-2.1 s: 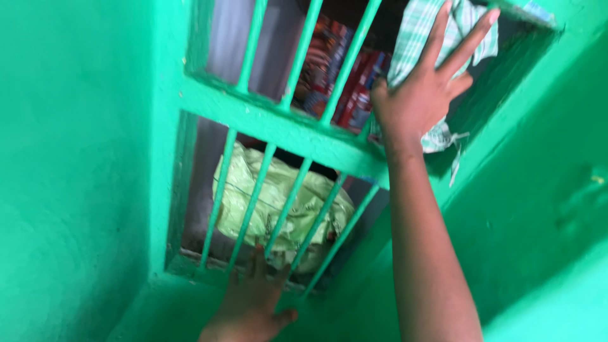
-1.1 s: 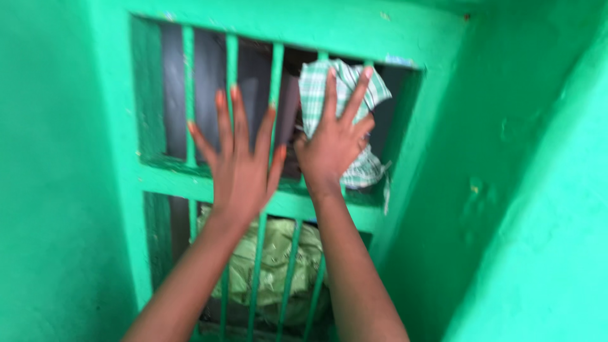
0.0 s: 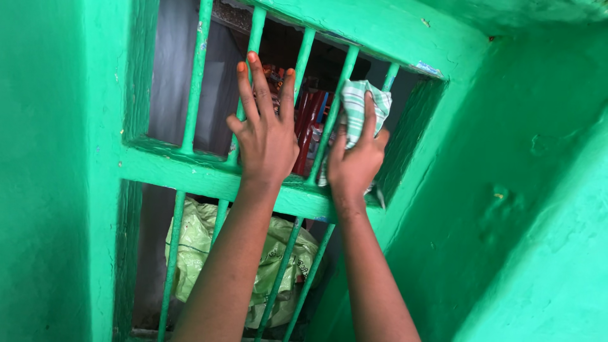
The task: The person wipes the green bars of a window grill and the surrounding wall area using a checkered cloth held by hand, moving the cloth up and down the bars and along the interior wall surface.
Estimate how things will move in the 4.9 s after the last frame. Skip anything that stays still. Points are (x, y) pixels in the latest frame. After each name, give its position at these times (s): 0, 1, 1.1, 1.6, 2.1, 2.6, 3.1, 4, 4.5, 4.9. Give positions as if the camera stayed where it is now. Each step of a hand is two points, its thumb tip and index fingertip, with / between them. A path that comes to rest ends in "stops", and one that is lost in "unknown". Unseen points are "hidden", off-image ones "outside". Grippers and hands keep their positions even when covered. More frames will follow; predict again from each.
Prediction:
green and white checkered cloth: (359, 122) (352, 135) (353, 135) (353, 136) (348, 139) (364, 138) (416, 109) (417, 110) (407, 22) (303, 30)
left hand: (273, 121)/(286, 69) (337, 157)/(340, 99) (337, 154)/(340, 99) (332, 143)/(302, 72) (287, 130)/(294, 87) (282, 141)/(294, 94) (279, 143)/(291, 97) (282, 143)/(294, 95) (280, 141)/(292, 96) (281, 146)/(285, 109)
right hand: (341, 118)/(372, 88) (340, 149)/(365, 110) (340, 151)/(363, 110) (339, 141)/(364, 111) (340, 141)/(358, 110) (349, 167)/(361, 119) (412, 82)/(495, 38) (411, 91)/(493, 41) (375, 45)/(437, 2) (274, 53)/outside

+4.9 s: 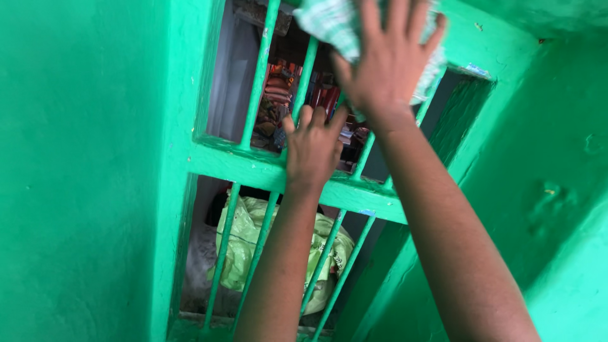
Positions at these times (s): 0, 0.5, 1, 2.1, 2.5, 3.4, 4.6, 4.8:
green and white checkered cloth: (371, 38) (425, 62) (426, 76) (396, 124) (390, 131) (385, 141) (420, 76) (417, 75)
left hand: (333, 143)/(342, 109) (332, 143)/(346, 99) (338, 149)/(349, 105) (339, 140)/(347, 118) (339, 136)/(347, 116) (357, 93)/(372, 43) (346, 120)/(370, 59) (346, 123)/(357, 59)
right hand: (338, 58)/outside (368, 93)/(404, 34) (388, 103)/(409, 42) (356, 151)/(368, 111) (355, 153)/(371, 112) (351, 160)/(367, 120) (360, 81)/(427, 33) (361, 89)/(422, 45)

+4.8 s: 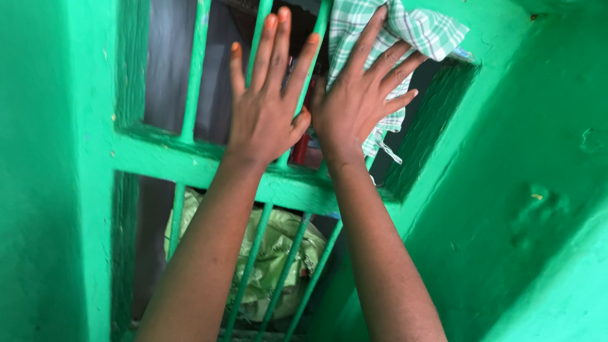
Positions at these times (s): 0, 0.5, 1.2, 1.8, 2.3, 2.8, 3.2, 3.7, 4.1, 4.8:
green and white checkered cloth: (382, 55) (350, 95) (309, 63) (264, 43) (297, 75) (282, 66) (280, 73) (279, 72) (281, 70) (275, 243)
left hand: (305, 114)/(306, 36) (295, 77)/(286, 16) (253, 53)/(209, 1) (175, 42)/(132, 5) (277, 86)/(257, 22) (273, 108)/(250, 53) (282, 118)/(245, 57) (284, 120)/(217, 53) (276, 130)/(229, 69) (228, 277)/(240, 237)
right hand: (321, 73)/(383, 17) (297, 113)/(361, 61) (261, 103)/(264, 44) (188, 73)/(166, 3) (247, 85)/(278, 35) (246, 100)/(287, 58) (245, 111)/(298, 63) (243, 113)/(298, 63) (259, 119)/(298, 61) (244, 296)/(257, 270)

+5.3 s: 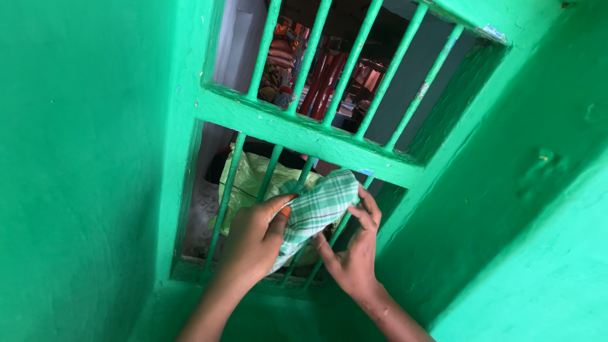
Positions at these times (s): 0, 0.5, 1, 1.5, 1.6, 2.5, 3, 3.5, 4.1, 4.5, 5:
green and white checkered cloth: (313, 211) (289, 258) (308, 268) (299, 229) (313, 244) (242, 108) (342, 146) (364, 157) (366, 162) (334, 207) (320, 229)
left hand: (287, 211)/(294, 195) (268, 198)/(279, 178) (311, 252)/(296, 196) (297, 244)/(294, 225) (316, 263)/(319, 237) (280, 224)/(258, 184) (280, 235)/(273, 198) (283, 250)/(281, 206) (283, 256)/(281, 208) (284, 263)/(286, 211) (286, 265)/(287, 214)
right hand: (316, 231)/(352, 206) (320, 279)/(314, 262) (325, 234)/(325, 220) (265, 273)/(316, 231) (258, 270)/(327, 239) (214, 131)/(213, 85) (302, 168)/(323, 133) (328, 169)/(356, 142) (333, 179)/(360, 154) (304, 218)/(333, 190) (294, 248)/(318, 221)

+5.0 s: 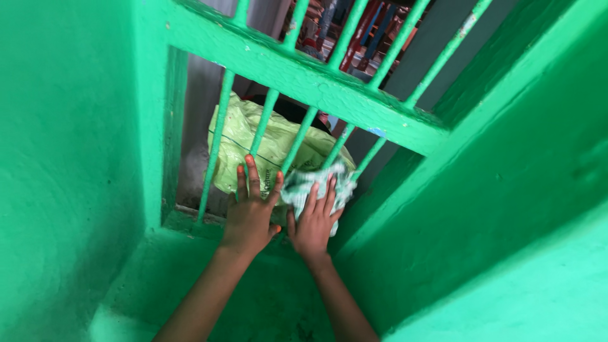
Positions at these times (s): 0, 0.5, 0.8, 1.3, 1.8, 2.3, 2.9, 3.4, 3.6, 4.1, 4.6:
green and white checkered cloth: (318, 193) (298, 232) (294, 243) (272, 118) (257, 129) (251, 160) (245, 187) (251, 250) (250, 266) (305, 235) (289, 251)
left hand: (277, 228)/(281, 173) (286, 220)/(285, 170) (286, 226)/(280, 171) (213, 130)/(205, 99) (252, 161)/(219, 133) (264, 186)/(219, 157) (262, 195)/(228, 181) (257, 213)/(233, 224) (259, 217)/(236, 226) (277, 214)/(257, 211) (281, 218)/(256, 197)
right hand: (288, 211)/(316, 185) (277, 246)/(285, 218) (276, 260)/(272, 222) (275, 171)/(247, 119) (240, 151)/(227, 123) (233, 177)/(226, 150) (232, 209)/(225, 186) (243, 267)/(230, 241) (257, 282)/(240, 264) (312, 243)/(315, 228) (274, 257)/(282, 237)

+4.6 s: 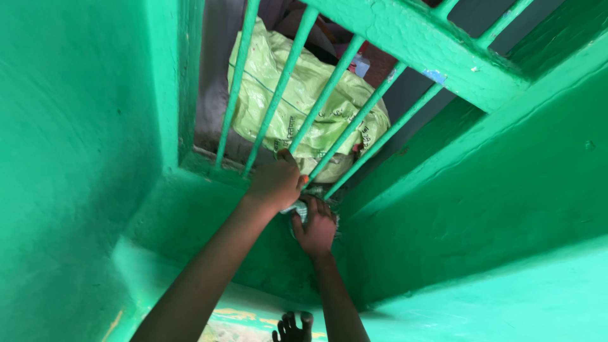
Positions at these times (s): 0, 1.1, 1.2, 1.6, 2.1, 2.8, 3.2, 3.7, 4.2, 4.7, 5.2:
green and white checkered cloth: (310, 213) (302, 218) (295, 230) (373, 174) outside outside outside outside outside outside outside
left hand: (305, 177)/(280, 150) (305, 184)/(284, 152) (305, 185)/(285, 150) (311, 153)/(301, 116) (298, 93)/(274, 18) (332, 83)/outside outside outside outside outside outside
right hand: (293, 217)/(303, 198) (298, 225)/(307, 206) (294, 232)/(302, 213) (364, 195)/(390, 174) outside (331, 29)/outside outside unknown

